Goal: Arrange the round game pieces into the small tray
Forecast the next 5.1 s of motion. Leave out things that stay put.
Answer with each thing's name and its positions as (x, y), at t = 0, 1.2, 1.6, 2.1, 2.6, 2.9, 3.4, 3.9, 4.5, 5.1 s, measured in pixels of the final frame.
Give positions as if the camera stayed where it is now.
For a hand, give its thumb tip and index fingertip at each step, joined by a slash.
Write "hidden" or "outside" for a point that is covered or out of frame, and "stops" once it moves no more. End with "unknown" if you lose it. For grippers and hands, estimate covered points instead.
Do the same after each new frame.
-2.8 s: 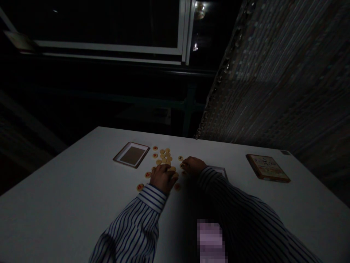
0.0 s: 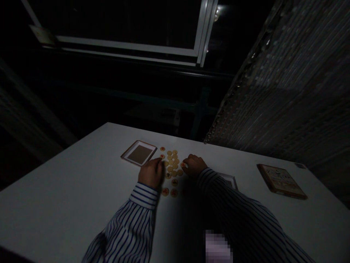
left hand: (162, 162)/(162, 159) (167, 167)/(167, 160) (175, 173)/(174, 163) (177, 173)/(176, 166) (177, 172)/(177, 166) (176, 169)/(175, 166) (170, 167)/(170, 166) (164, 168)/(165, 166) (156, 164)/(156, 161) (155, 164)/(156, 161)
right hand: (183, 166)/(185, 164) (180, 171)/(179, 168) (179, 168)/(179, 167) (178, 166)/(177, 167) (179, 168)/(178, 165) (180, 168)/(178, 166) (181, 174)/(179, 167) (183, 178)/(185, 177) (177, 176)/(178, 170) (174, 175)/(175, 171)

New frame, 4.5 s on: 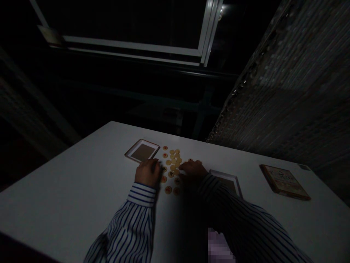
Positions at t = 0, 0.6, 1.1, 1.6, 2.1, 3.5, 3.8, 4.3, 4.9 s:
round wooden chess piece with red character: hidden (178, 173) (178, 167) (175, 168) (167, 165) hidden hidden hidden hidden
left hand: (159, 163)/(158, 161) (158, 163)/(158, 160) (168, 168)/(168, 161) (176, 172)/(175, 165) (168, 167)/(167, 161) (157, 155)/(156, 152) (164, 159)/(165, 156) (163, 161)/(164, 157) (165, 163)/(167, 157)
right hand: (180, 175)/(180, 170) (177, 174)/(177, 170) (178, 168)/(177, 168) (177, 166)/(175, 167) (177, 165)/(175, 166) (184, 165)/(182, 165) (182, 169)/(179, 164) (175, 171)/(171, 167) (174, 166)/(171, 162)

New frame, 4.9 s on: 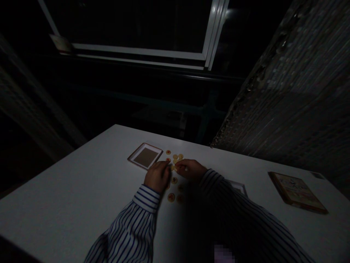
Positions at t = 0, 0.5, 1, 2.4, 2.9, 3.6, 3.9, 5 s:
left hand: (168, 168)/(170, 162) (177, 173)/(176, 163) (178, 173)/(178, 167) (174, 173)/(174, 165) (165, 167)/(165, 160) (164, 167)/(164, 161) (162, 166)/(163, 161) (170, 168)/(169, 161)
right hand: (178, 171)/(175, 167) (179, 167)/(176, 169) (178, 169)/(177, 170) (179, 169)/(177, 169) (177, 171)/(174, 170) (176, 169)/(174, 168) (171, 168)/(171, 166) (171, 162)/(170, 164)

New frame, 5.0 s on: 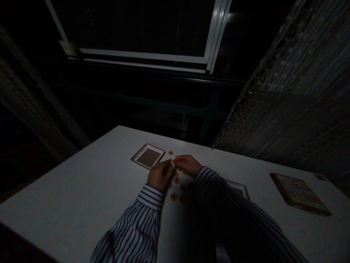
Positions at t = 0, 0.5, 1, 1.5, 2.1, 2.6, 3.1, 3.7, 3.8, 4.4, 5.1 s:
left hand: (173, 168)/(171, 162) (172, 169)/(171, 163) (175, 167)/(172, 169) (173, 168)/(172, 170) (176, 159)/(177, 156) (175, 165)/(176, 161) (177, 168)/(179, 162) (187, 171)/(185, 164) (187, 171)/(185, 164) (188, 170)/(187, 164) (184, 174)/(183, 169)
right hand: (173, 162)/(172, 164) (180, 162)/(179, 164) (190, 167)/(188, 167) (193, 170)/(189, 171) (185, 174)/(186, 171) (184, 174)/(185, 171) (185, 169)/(184, 169) (188, 165)/(185, 167) (188, 165)/(185, 168) (189, 164)/(186, 168) (198, 158)/(195, 158)

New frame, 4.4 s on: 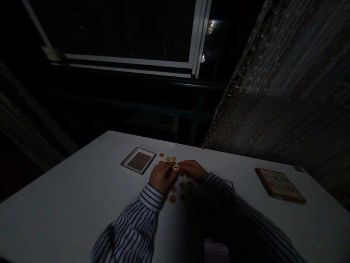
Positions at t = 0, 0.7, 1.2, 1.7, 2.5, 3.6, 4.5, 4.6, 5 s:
round wooden chess piece with black character: (176, 167) (174, 173) (174, 177) (174, 178) (174, 186) stops
round wooden chess piece with black character: hidden hidden hidden hidden (176, 167) (176, 165) (176, 169) (177, 169) (181, 173)
left hand: (177, 171)/(176, 165) (174, 175)/(174, 170) (174, 179)/(173, 175) (175, 180)/(173, 174) (166, 170)/(165, 163) (167, 169)/(167, 162) (178, 172)/(176, 166) (178, 172)/(176, 166) (181, 176)/(180, 169)
right hand: (178, 165)/(176, 169) (186, 158)/(184, 159) (187, 160)/(186, 161) (184, 164)/(182, 164) (175, 169)/(176, 165) (176, 163)/(176, 164) (178, 166)/(177, 169) (179, 166)/(177, 169) (195, 167)/(192, 168)

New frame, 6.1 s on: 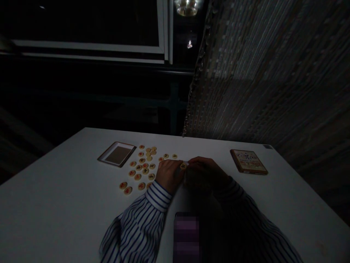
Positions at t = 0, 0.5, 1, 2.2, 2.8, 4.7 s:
round wooden chess piece with black character: (183, 166) (182, 172) (183, 175) hidden hidden hidden
left hand: (184, 170)/(183, 163) (183, 174)/(182, 168) stops

